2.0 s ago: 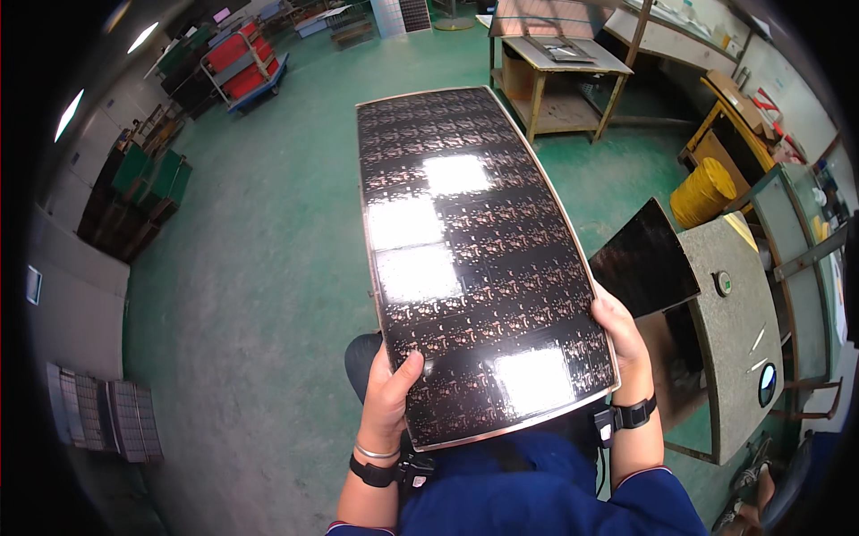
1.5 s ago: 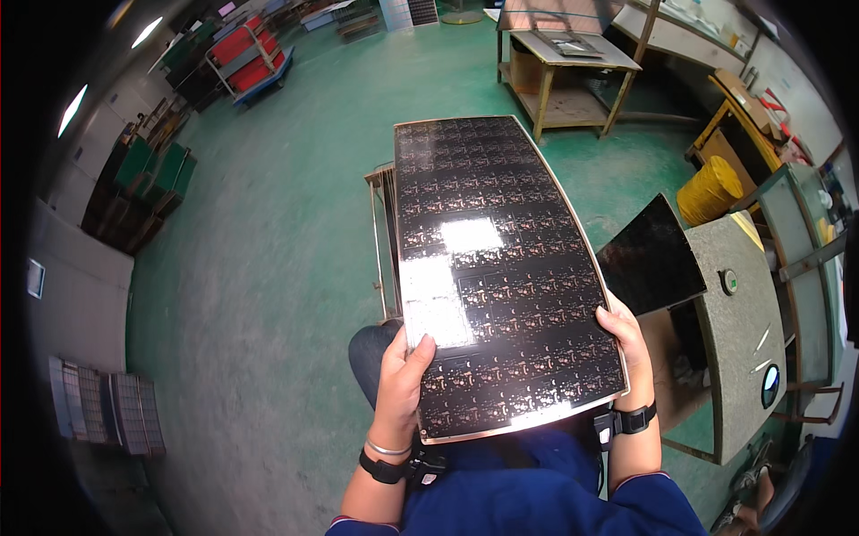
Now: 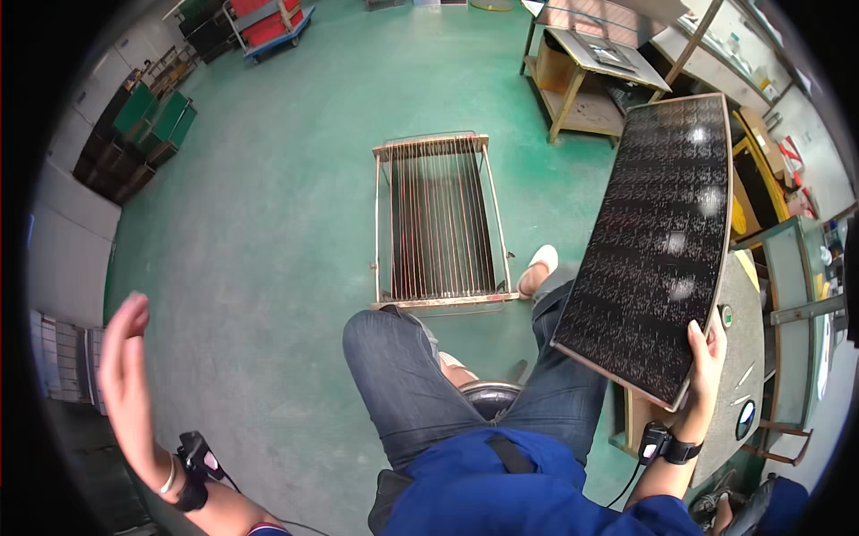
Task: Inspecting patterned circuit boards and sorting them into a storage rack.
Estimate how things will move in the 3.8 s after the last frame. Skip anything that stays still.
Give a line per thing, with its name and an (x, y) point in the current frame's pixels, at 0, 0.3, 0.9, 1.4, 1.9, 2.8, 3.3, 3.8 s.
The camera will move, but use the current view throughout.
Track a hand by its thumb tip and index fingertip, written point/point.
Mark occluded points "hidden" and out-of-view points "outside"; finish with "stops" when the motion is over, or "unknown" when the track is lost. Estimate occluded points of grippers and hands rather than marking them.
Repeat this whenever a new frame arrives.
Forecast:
black patterned circuit board: (660, 241) (581, 181) (515, 191) (495, 178) (494, 189) hidden hidden hidden
black patterned circuit board: hidden hidden hidden hidden hidden (497, 176) (585, 246) (613, 279)
left hand: (216, 399)/(210, 359) (321, 489)/(349, 429) (470, 255)/(473, 248) (488, 267)/(477, 251) (489, 268)/(481, 258) (455, 238)/(459, 232) (464, 265)/(476, 243) (594, 415)/(608, 357)
right hand: (687, 325)/(690, 294) (601, 255)/(613, 232) (528, 252)/(534, 225) (516, 252)/(521, 223) (509, 250)/(515, 223) (556, 261)/(567, 244) (653, 282)/(642, 267) (680, 313)/(668, 296)

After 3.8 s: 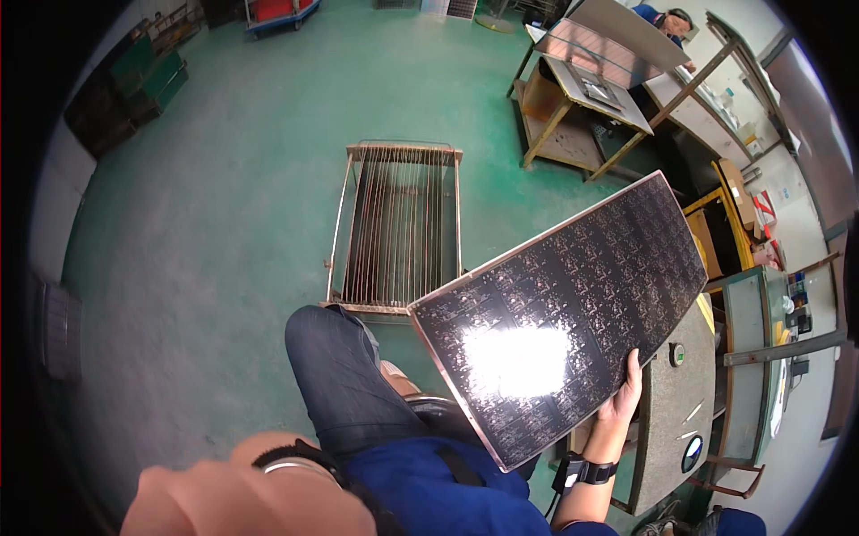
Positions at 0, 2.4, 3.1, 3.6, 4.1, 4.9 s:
black patterned circuit board: (570, 308) (591, 299) (617, 281) (608, 271) (570, 277) (518, 299)
right hand: (635, 349)/(624, 332) (634, 359)/(626, 338) (636, 346)/(636, 325) (629, 341)/(628, 319) (635, 360)/(629, 336) (651, 382)/(642, 360)

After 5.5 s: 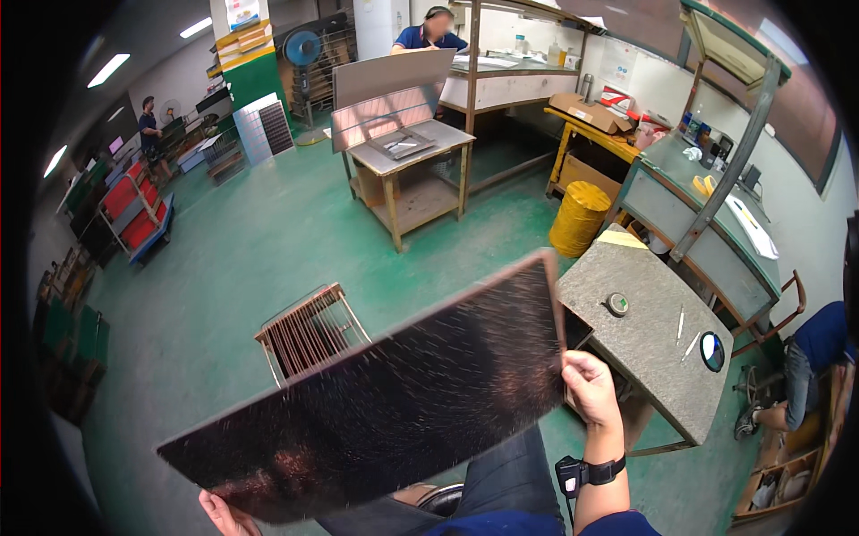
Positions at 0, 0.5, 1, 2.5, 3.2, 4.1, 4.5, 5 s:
black patterned circuit board: (396, 409) (395, 439) (321, 373) (411, 363) (402, 384) (390, 389) (389, 390) (394, 380)
left hand: (214, 493)/(215, 478) (205, 498)/(206, 479) (309, 462)/(312, 433) (290, 473)/(293, 452) (246, 479)/(258, 463) (219, 496)/(225, 484) stops
right hand: (562, 368)/(558, 354) (575, 348)/(555, 328) (472, 400)/(453, 386) (582, 343)/(563, 326) (601, 354)/(587, 339) (570, 372)/(562, 357) (566, 379)/(564, 364) (556, 388)/(553, 363)

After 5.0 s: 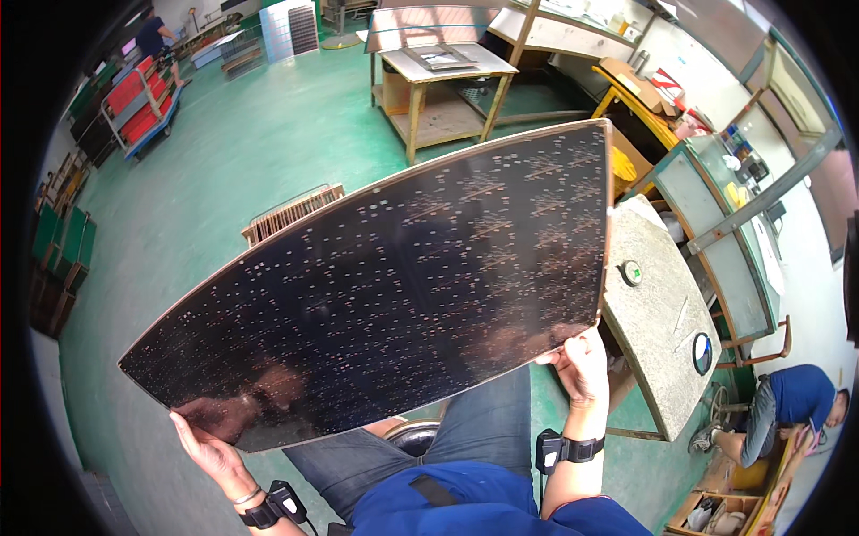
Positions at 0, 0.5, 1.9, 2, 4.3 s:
black patterned circuit board: (396, 295) (386, 306) (381, 343) (381, 342) (365, 222)
left hand: (173, 415)/(183, 404) (187, 408)/(191, 396) (178, 414)/(183, 402) (176, 416)/(180, 403) (350, 362)/(357, 358)
right hand: (567, 341)/(567, 313) (550, 348)/(548, 311) (562, 339)/(555, 317) (563, 337)/(556, 314) (398, 296)/(399, 277)

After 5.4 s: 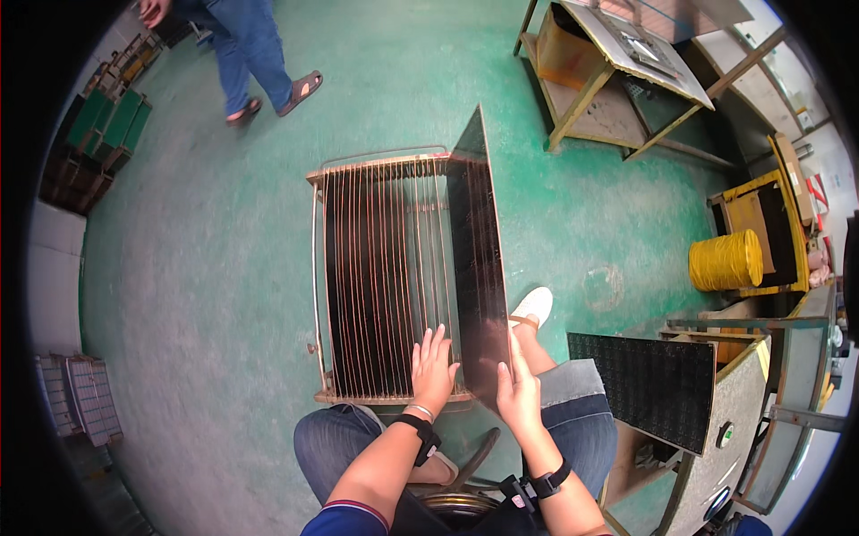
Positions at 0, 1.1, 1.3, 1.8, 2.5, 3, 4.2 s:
black patterned circuit board: (479, 261) (451, 277) (459, 276) (459, 276) hidden hidden hidden
black patterned circuit board: hidden hidden hidden hidden (437, 278) (524, 432) (607, 510)
left hand: (455, 363)/(449, 343) (214, 390)/(218, 382) (323, 366)/(327, 358) (460, 361)/(450, 344) (422, 396)/(417, 395) (347, 535)/(372, 503) (284, 489)/(302, 462)
right hand: (503, 366)/(512, 331) (468, 386)/(468, 356) (511, 403)/(509, 375) (591, 426)/(592, 404) (589, 422)/(592, 403) (613, 483)/(590, 440) outside/(714, 517)

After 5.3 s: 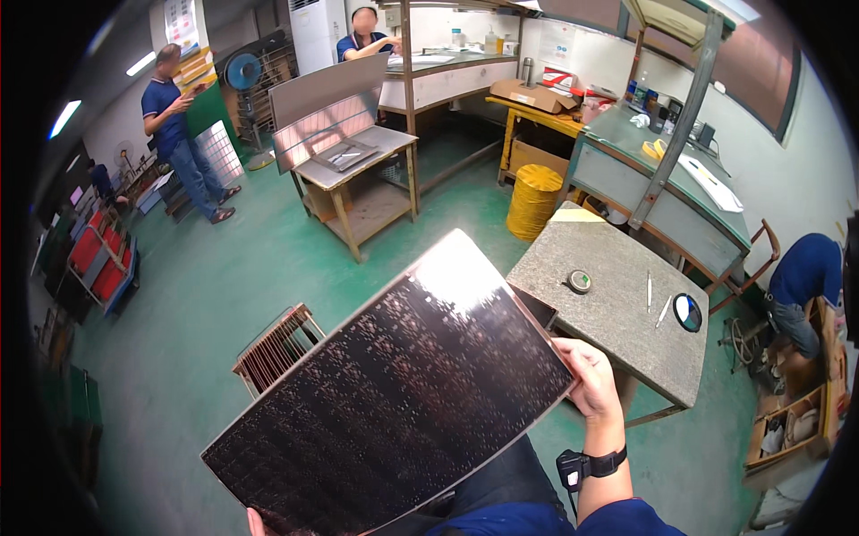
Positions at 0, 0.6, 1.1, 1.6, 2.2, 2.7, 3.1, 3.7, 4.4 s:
black patterned circuit board: (396, 395) (397, 410) (394, 408) (422, 462) (353, 460) (281, 393) (305, 359) (371, 317) (390, 379)
left hand: (251, 512)/(265, 499) (249, 520)/(259, 507) (248, 523)/(257, 510) (233, 520)/(232, 515) (234, 508)/(227, 482) (303, 477)/(291, 454) (310, 477)/(304, 456) (286, 495)/(306, 468) (275, 498)/(276, 484)
right hand: (573, 352)/(552, 342) (561, 370)/(549, 359) (558, 369)/(547, 358) (564, 347)/(563, 342) (525, 357)/(501, 356) (455, 421)/(435, 406) (456, 396)/(431, 379) (452, 376)/(445, 346) (560, 342)/(553, 318)

